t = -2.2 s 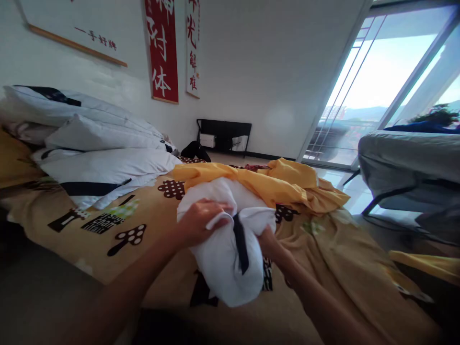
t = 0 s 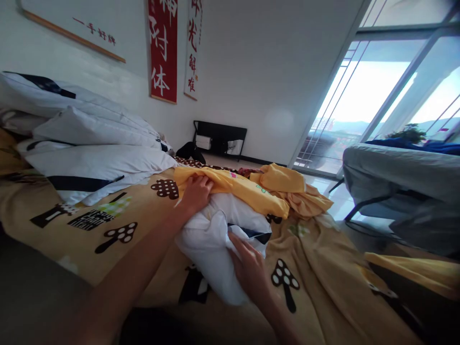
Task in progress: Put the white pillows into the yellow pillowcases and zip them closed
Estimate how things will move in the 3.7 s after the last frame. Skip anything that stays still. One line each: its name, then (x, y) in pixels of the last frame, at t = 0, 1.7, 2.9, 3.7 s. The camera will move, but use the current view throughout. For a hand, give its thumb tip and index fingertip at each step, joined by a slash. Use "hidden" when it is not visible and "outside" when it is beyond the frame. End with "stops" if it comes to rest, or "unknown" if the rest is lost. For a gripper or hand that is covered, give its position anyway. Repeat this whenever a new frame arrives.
white pillow with dark stripe: (223, 240) (225, 238) (234, 231) (231, 245)
yellow zippered pillowcase: (231, 187) (226, 194) (228, 191) (221, 198)
left hand: (209, 190)/(213, 185) (188, 230)/(186, 234) (199, 221)/(196, 231) (204, 234)/(206, 232)
right hand: (233, 250)/(223, 234) (231, 215)/(226, 210) (215, 212)/(213, 209) (229, 241)/(237, 214)

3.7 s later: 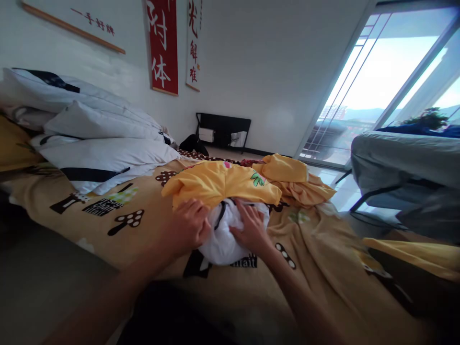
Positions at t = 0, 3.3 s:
yellow zippered pillowcase: (219, 183) (233, 169)
left hand: (204, 217)/(207, 216) (203, 194)/(204, 193)
right hand: (229, 225)/(236, 201) (237, 213)/(226, 201)

